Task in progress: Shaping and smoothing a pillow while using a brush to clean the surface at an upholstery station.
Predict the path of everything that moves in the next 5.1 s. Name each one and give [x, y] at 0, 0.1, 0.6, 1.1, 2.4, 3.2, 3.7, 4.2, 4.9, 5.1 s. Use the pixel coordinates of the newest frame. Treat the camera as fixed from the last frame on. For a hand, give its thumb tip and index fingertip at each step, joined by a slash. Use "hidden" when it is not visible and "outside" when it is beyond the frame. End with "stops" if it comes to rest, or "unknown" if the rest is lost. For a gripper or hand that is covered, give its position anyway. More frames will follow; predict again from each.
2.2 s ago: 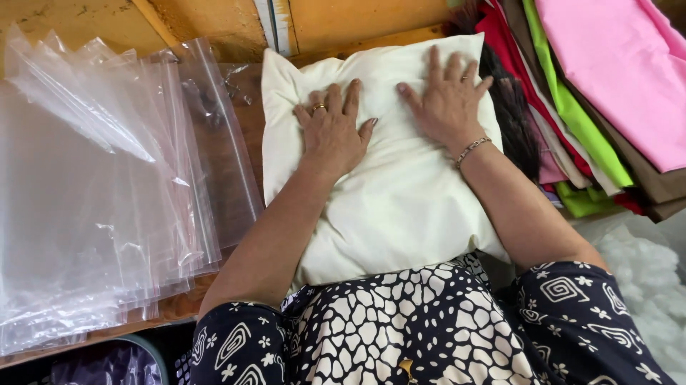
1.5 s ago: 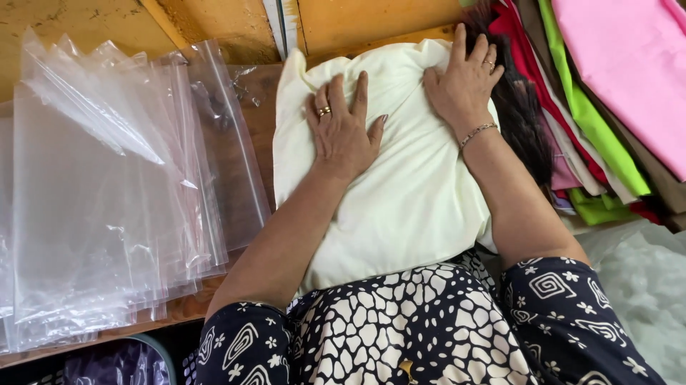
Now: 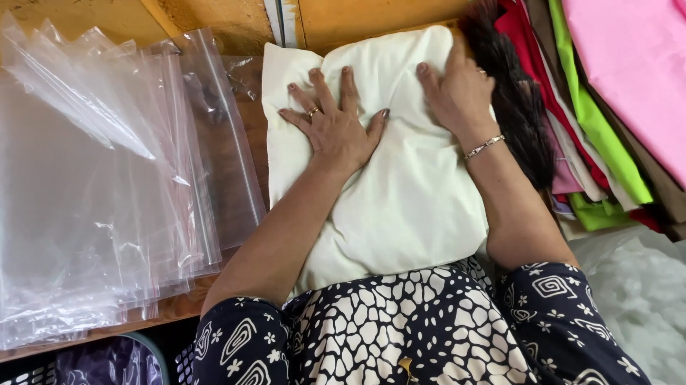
cream pillow: [375, 160] [375, 164] [379, 159] [375, 168] [366, 138] [370, 140] [379, 137] [380, 138] [373, 169] [371, 166]
dark feather duster: [520, 107] [520, 107] [520, 107] [520, 107] [520, 107] [520, 107] [520, 107] [520, 107] [504, 93] [503, 88]
left hand: [386, 112]/[346, 68] [379, 120]/[348, 76] [374, 107]/[335, 63] [364, 118]/[351, 87] [380, 107]/[339, 81] [370, 104]/[349, 77] [385, 116]/[352, 81] [355, 123]/[343, 119] [389, 194]/[369, 163] [415, 152]/[389, 114]
right hand: [421, 67]/[453, 54] [390, 95]/[408, 69] [444, 63]/[466, 47] [422, 76]/[428, 62] [423, 88]/[444, 85] [414, 88]/[438, 68] [443, 71]/[465, 46] [426, 207]/[424, 169] [500, 120]/[519, 106] [516, 119]/[523, 99]

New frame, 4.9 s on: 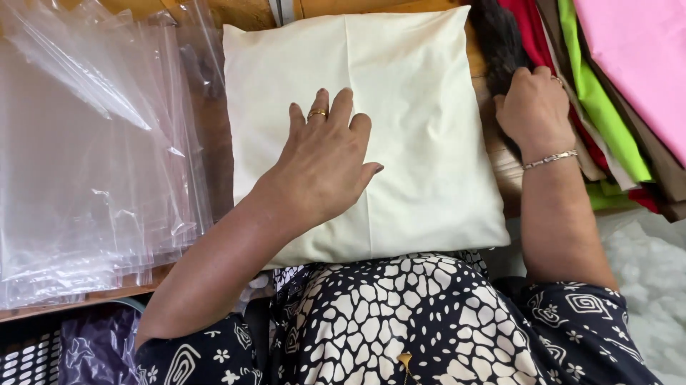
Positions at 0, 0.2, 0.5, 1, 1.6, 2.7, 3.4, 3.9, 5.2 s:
cream pillow: [362, 139] [362, 138] [365, 132] [366, 129] [367, 130] [368, 133] [377, 120] [384, 122] [382, 113]
dark feather duster: [504, 66] [503, 61] [531, 59] [491, 75] [498, 73] [497, 66] [507, 73] [533, 38] [485, 35]
left hand: [379, 165]/[359, 133] [407, 123]/[381, 85] [407, 110]/[384, 67] [399, 116]/[382, 72] [396, 118]/[380, 75] [398, 115]/[380, 78] [403, 111]/[395, 93] [389, 108]/[353, 66] [377, 111]/[342, 43]
right hand: [501, 97]/[521, 82] [518, 96]/[525, 75] [534, 53]/outside [502, 105]/[501, 84] [507, 110]/[499, 81] [487, 91]/[518, 80] [512, 77]/[529, 106] [551, 78]/[559, 67] [517, 69]/[502, 56]

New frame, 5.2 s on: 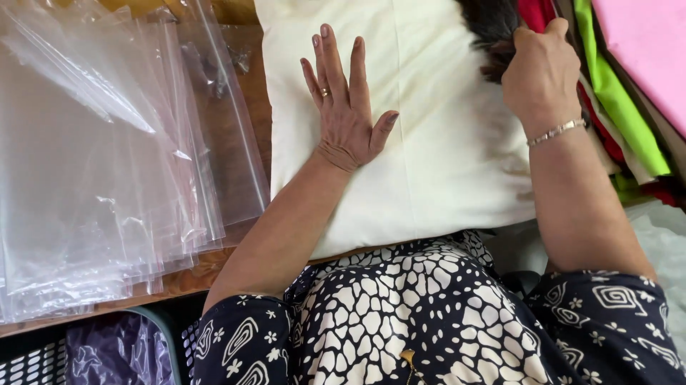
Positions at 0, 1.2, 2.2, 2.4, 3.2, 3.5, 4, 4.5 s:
cream pillow: [399, 115] [398, 121] [394, 120] [397, 123] [397, 122] [398, 123] [387, 126] [431, 115]
dark feather duster: [497, 32] [421, 93] [488, 49] [415, 90] [472, 67] [522, 50] [521, 56] hidden
left hand: [394, 114]/[357, 43] [374, 101]/[371, 48] [404, 112]/[367, 63] [396, 102]/[365, 58] [397, 108]/[369, 64] [392, 100]/[359, 58] [355, 88]/[354, 84] [431, 109]/[403, 55]
right hand: [532, 67]/[515, 54] [469, 142]/[453, 114] [524, 80]/[507, 69] [450, 146]/[444, 114] [516, 111]/[501, 89] [543, 82]/[546, 77] [466, 93]/[482, 93] [446, 124]/[478, 71]

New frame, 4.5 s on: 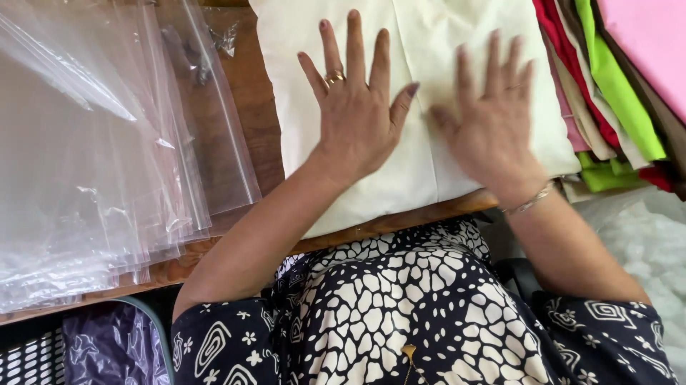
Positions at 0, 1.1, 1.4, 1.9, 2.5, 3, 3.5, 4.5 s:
cream pillow: [418, 96] [416, 89] [410, 86] [411, 89] [396, 107] [400, 102] [403, 105] [392, 106]
left hand: [417, 89]/[387, 32] [402, 170]/[383, 115] [398, 175]/[380, 119] [372, 151]/[373, 150] [390, 159]/[364, 109] [394, 158]/[368, 112] [393, 83]/[364, 40] [360, 53]/[337, 15]
right hand: [434, 106]/[467, 49] [388, 83]/[392, 25] [456, 21]/outside [442, 61]/[449, 66] [416, 76]/[436, 30] [380, 108]/[383, 57] [378, 121]/[380, 64] [419, 7]/outside

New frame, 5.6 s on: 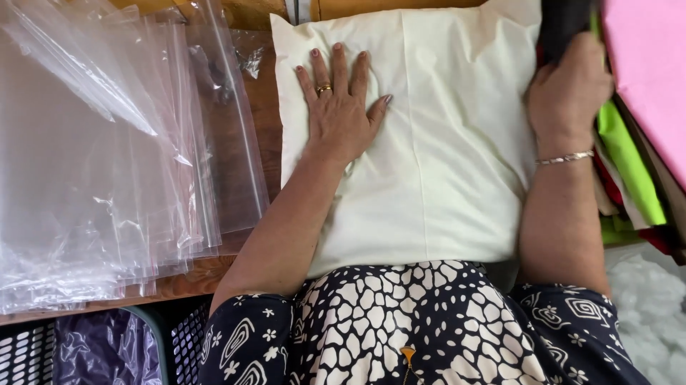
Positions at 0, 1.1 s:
dark feather duster: [562, 34] [414, 105]
right hand: [561, 66]/[572, 53] [442, 119]/[427, 85]

